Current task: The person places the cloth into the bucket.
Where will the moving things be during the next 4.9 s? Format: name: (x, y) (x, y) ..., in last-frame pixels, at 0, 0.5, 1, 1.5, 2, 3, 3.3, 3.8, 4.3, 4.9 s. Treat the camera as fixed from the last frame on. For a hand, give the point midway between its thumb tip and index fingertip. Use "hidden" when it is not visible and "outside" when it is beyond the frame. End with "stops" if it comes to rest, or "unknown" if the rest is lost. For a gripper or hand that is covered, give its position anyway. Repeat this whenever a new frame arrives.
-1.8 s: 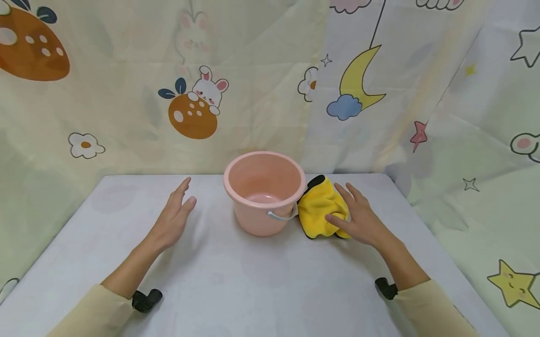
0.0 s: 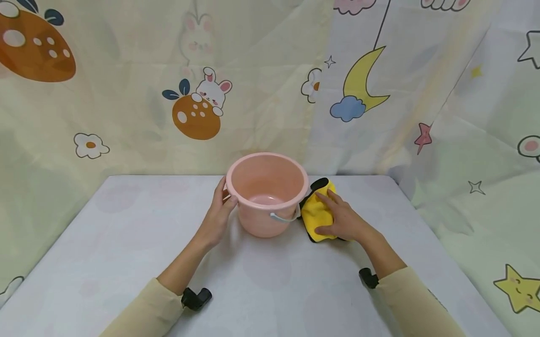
yellow cloth with dark trim: (322, 213) (323, 216) (324, 216) (324, 214) (327, 206) (336, 188) (335, 184) (332, 177) (323, 170) (296, 169)
right hand: (318, 213) (320, 219) (322, 216) (323, 213) (330, 200) (344, 182) (345, 177) (341, 170) (332, 163) (302, 163)

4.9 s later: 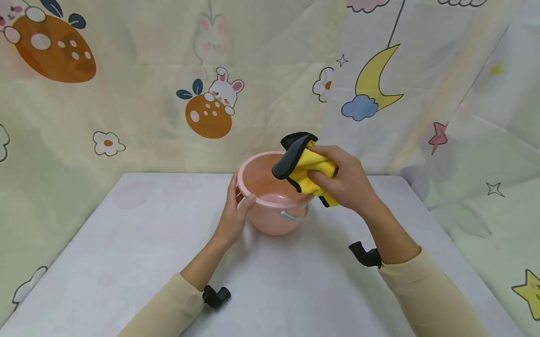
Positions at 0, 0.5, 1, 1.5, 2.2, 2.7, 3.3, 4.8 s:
yellow cloth with dark trim: (307, 168) (287, 173) (277, 174) (270, 176) (268, 181) (268, 183) (269, 185) (273, 191)
right hand: (313, 162) (291, 168) (280, 170) (272, 170) (271, 177) (271, 180) stops

